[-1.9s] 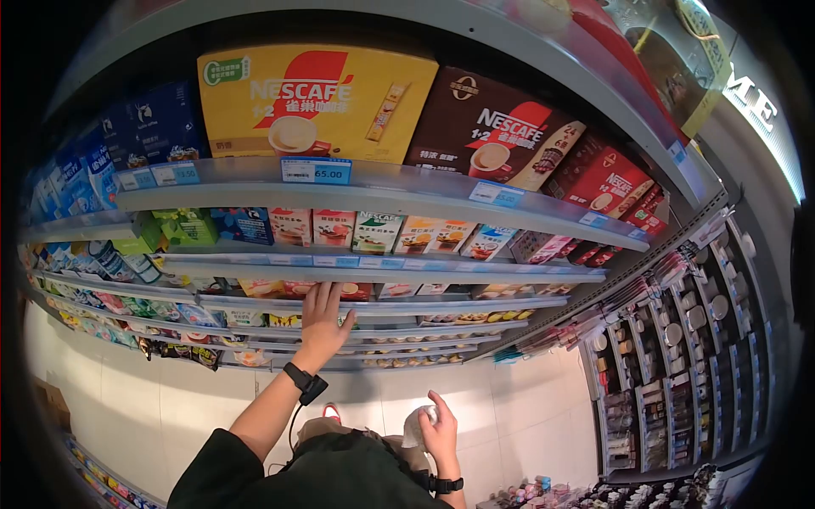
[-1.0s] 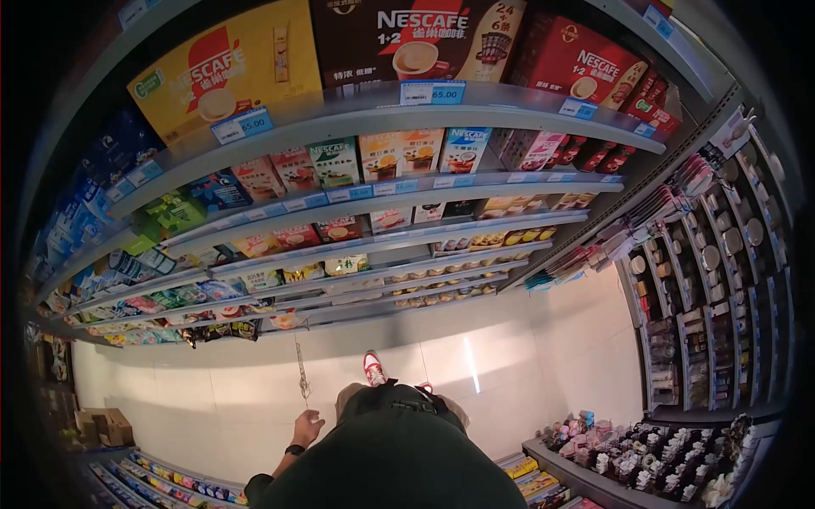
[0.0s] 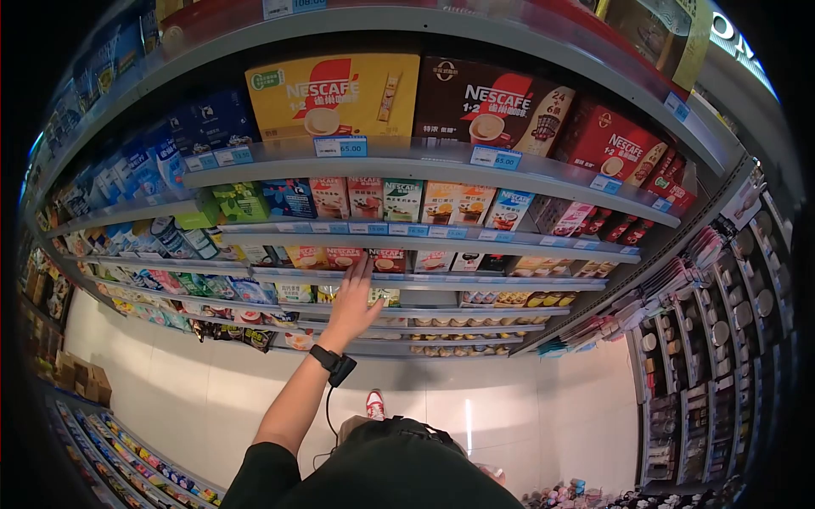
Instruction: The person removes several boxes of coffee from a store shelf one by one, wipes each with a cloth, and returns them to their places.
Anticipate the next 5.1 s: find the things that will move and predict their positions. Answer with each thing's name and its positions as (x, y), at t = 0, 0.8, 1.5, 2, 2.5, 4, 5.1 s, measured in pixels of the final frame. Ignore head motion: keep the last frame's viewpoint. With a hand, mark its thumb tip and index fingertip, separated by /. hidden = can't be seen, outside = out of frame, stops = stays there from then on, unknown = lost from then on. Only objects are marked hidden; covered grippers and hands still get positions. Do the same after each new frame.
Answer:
white cloth: (504, 449) (488, 461) outside (467, 508) outside (416, 331) (410, 307)
small brown Nescafe box: (387, 261) (387, 261) (387, 261) (387, 261) (395, 269) (382, 315) (366, 313)
left hand: (382, 301)/(369, 261) (401, 261)/(396, 236) (443, 290)/(436, 264) (393, 279)/(378, 251) (394, 290)/(389, 265) (359, 304)/(363, 295) (349, 308)/(346, 288)
right hand: (482, 468)/(494, 467) (485, 455)/(496, 459) (454, 507)/outside (465, 505)/(471, 508) (463, 508)/outside (420, 359)/(415, 326) (404, 314)/(408, 300)

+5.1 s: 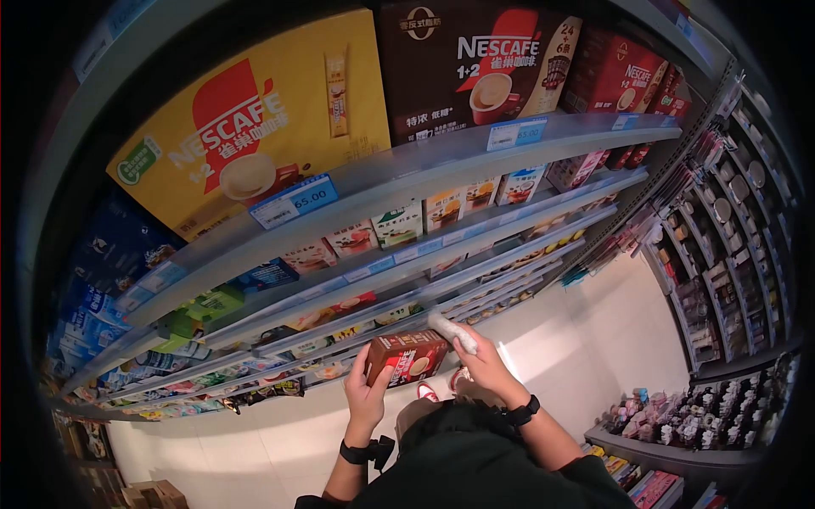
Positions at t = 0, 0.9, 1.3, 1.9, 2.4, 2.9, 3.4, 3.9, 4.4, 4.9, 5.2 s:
white cloth: (452, 332) (483, 315) (456, 339) (464, 359) (469, 317) (438, 340) (440, 320) (442, 300) (443, 281) (436, 280) (436, 288)
small brown Nescafe box: (406, 358) (413, 339) (427, 344) (412, 365) (414, 332) (416, 319) (424, 303) (413, 303) (402, 292) (394, 295) (402, 284)
left hand: (389, 366)/(372, 342) (401, 346)/(364, 303) (447, 368)/(406, 321) (403, 393)/(391, 312) (427, 349)/(406, 328) (435, 340)/(403, 309) (441, 332)/(401, 294) (403, 319)/(388, 300) (389, 301)/(371, 288) (372, 310)/(360, 302) (360, 311)/(347, 307)
right hand: (450, 344)/(446, 323) (473, 332)/(474, 307) (456, 352)/(434, 321) (446, 378)/(428, 347) (466, 323)/(445, 301) (428, 359)/(424, 300) (435, 334)/(429, 303) (441, 297)/(430, 277) (429, 287)/(435, 278) (422, 278)/(425, 272) (427, 286)/(423, 268)

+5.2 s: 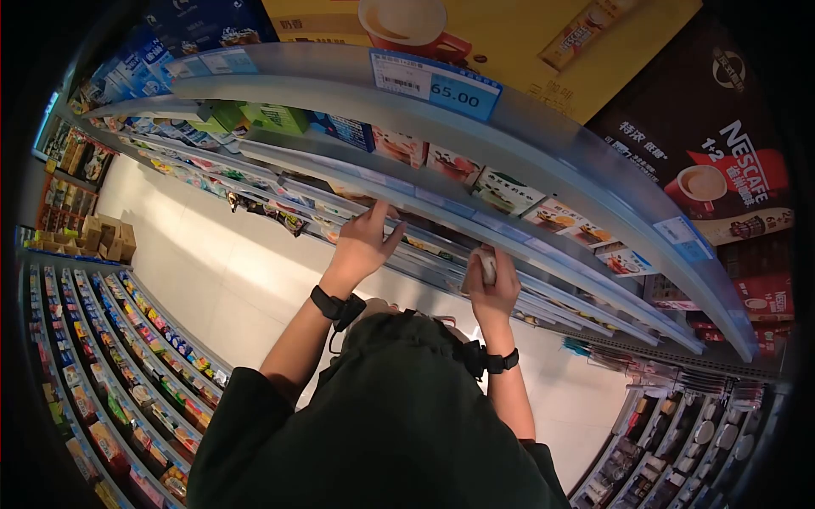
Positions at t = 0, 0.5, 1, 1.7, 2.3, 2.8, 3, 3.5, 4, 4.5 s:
white cloth: (484, 268) (481, 300) (443, 336) (443, 391) (397, 469) (381, 487) (378, 496) (371, 491) (336, 484) outside
small red Nescafe box: hidden (403, 213) (390, 220) (371, 376) (355, 458) (341, 481) (339, 486) (327, 479) (320, 472) (341, 481)
left hand: (402, 226)/(394, 213) (390, 224)/(383, 201) (373, 232)/(371, 211) (366, 376)/(360, 348) (339, 464)/(341, 443) (354, 502)/(327, 474) (351, 505)/(323, 475) (330, 496)/(312, 466) (313, 481)/(306, 453) outside/(338, 466)
right hand: (478, 259)/(489, 242) (475, 289)/(493, 269) (442, 326)/(458, 307) (433, 405)/(461, 380) (379, 471)/(385, 443) (363, 493)/(374, 465) (355, 503)/(370, 473) (356, 497)/(365, 469) (334, 490)/(325, 484) outside/(334, 498)

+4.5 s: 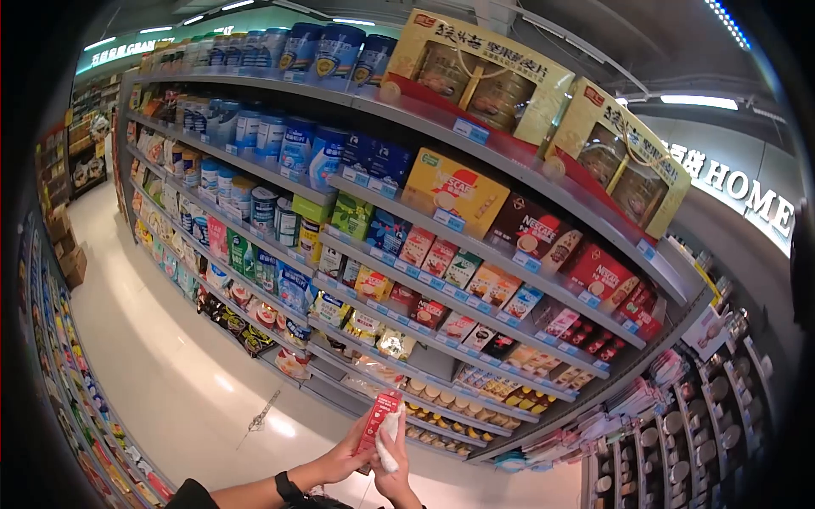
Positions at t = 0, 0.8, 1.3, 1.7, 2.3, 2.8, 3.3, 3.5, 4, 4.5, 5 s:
white cloth: (388, 439) (354, 375) (321, 377) (335, 367) (398, 364) (364, 365) (371, 347) (336, 341) (361, 358) (391, 339) (415, 324)
small red Nescafe box: (379, 422) (317, 389) (294, 393) (316, 368) (367, 366) (332, 339) (348, 356) (329, 347) (344, 326) (396, 307) (397, 310)
left hand: (379, 452)/(375, 412) (312, 416)/(320, 378) (297, 416)/(293, 384) (319, 377)/(312, 362) (370, 365)/(361, 348) (337, 336)/(321, 326) (326, 349)/(340, 345) (313, 349)/(335, 347) (350, 339)/(328, 305) (379, 317)/(388, 297) (382, 306)/(394, 293)
right hand: (372, 451)/(381, 423) (341, 384)/(345, 361) (312, 385)/(308, 370) (334, 378)/(330, 359) (388, 362)/(389, 352) (355, 369)/(363, 352) (358, 343)/(371, 329) (325, 355)/(335, 329) (349, 361)/(353, 346) (401, 317)/(410, 306) (402, 327)/(414, 306)

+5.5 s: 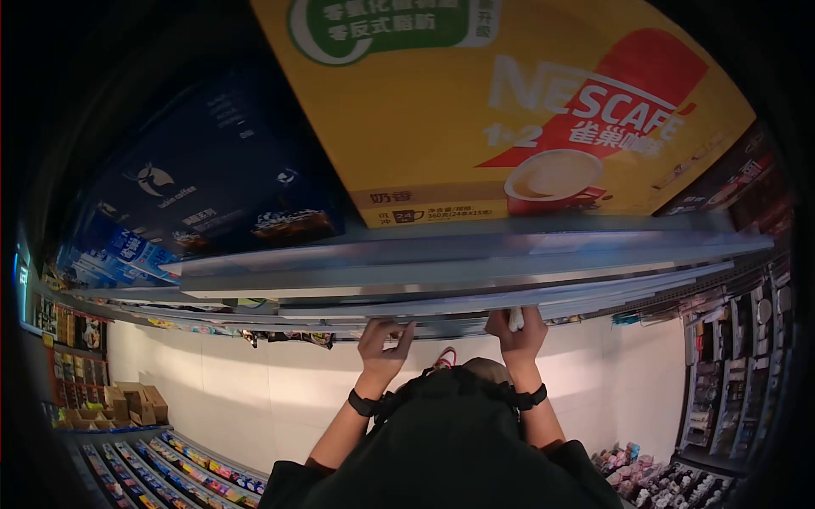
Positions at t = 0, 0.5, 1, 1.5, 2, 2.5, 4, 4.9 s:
white cloth: (514, 318) (506, 319) (510, 352) (492, 470) (485, 471) outside outside outside
small yellow Nescafe box: hidden hidden (428, 333) (465, 443) (439, 498) outside outside outside
left hand: (411, 327)/(401, 322) (405, 317)/(380, 298) (414, 349)/(404, 332) (452, 472)/(439, 441) (407, 508)/(441, 486) outside outside/(552, 506) outside
right hand: (499, 308)/(513, 295) (493, 308)/(506, 300) (499, 345)/(513, 328) (475, 462)/(467, 441) (486, 481)/(482, 455) outside outside outside

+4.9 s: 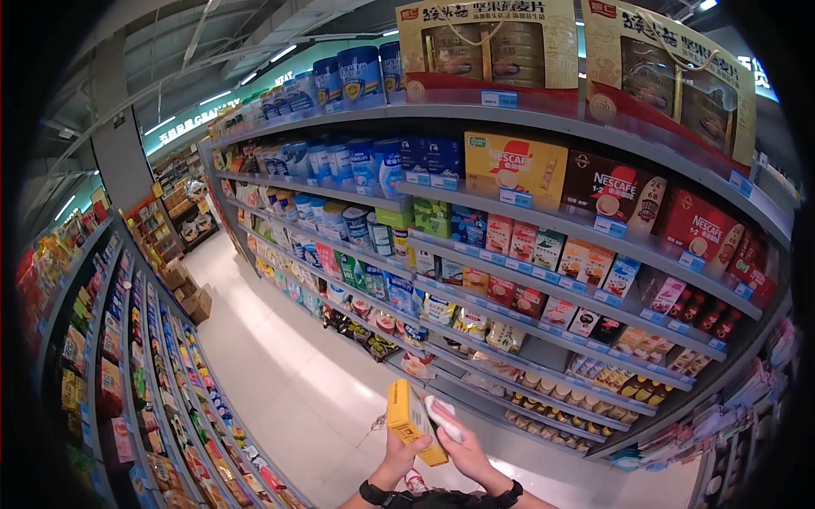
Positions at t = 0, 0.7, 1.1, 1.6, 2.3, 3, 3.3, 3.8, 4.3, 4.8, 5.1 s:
white cloth: (443, 419) (406, 390) (420, 407) (426, 412) (362, 385) (428, 346) (468, 308) (482, 301) (478, 292) (478, 296) (476, 300)
small yellow Nescafe box: (415, 422) (362, 386) (380, 389) (407, 388) (355, 356) (424, 326) (449, 292) (466, 285) hidden hidden hidden
left hand: (424, 439)/(413, 402) (328, 385)/(364, 359) (414, 407)/(356, 361) (403, 398)/(388, 376) (334, 358)/(345, 353) (408, 334)/(411, 315) (431, 299)/(437, 281) (450, 285)/(456, 269) (446, 269)/(443, 267) stops
right hand: (437, 432)/(431, 411) (395, 423)/(391, 393) (417, 394)/(411, 394) (428, 389)/(423, 388) (367, 409)/(350, 382) (427, 336)/(432, 314) (464, 313)/(465, 289) (478, 302)/(485, 284) (478, 286)/(484, 284) (478, 292)/(484, 286) (477, 296)/(482, 291)

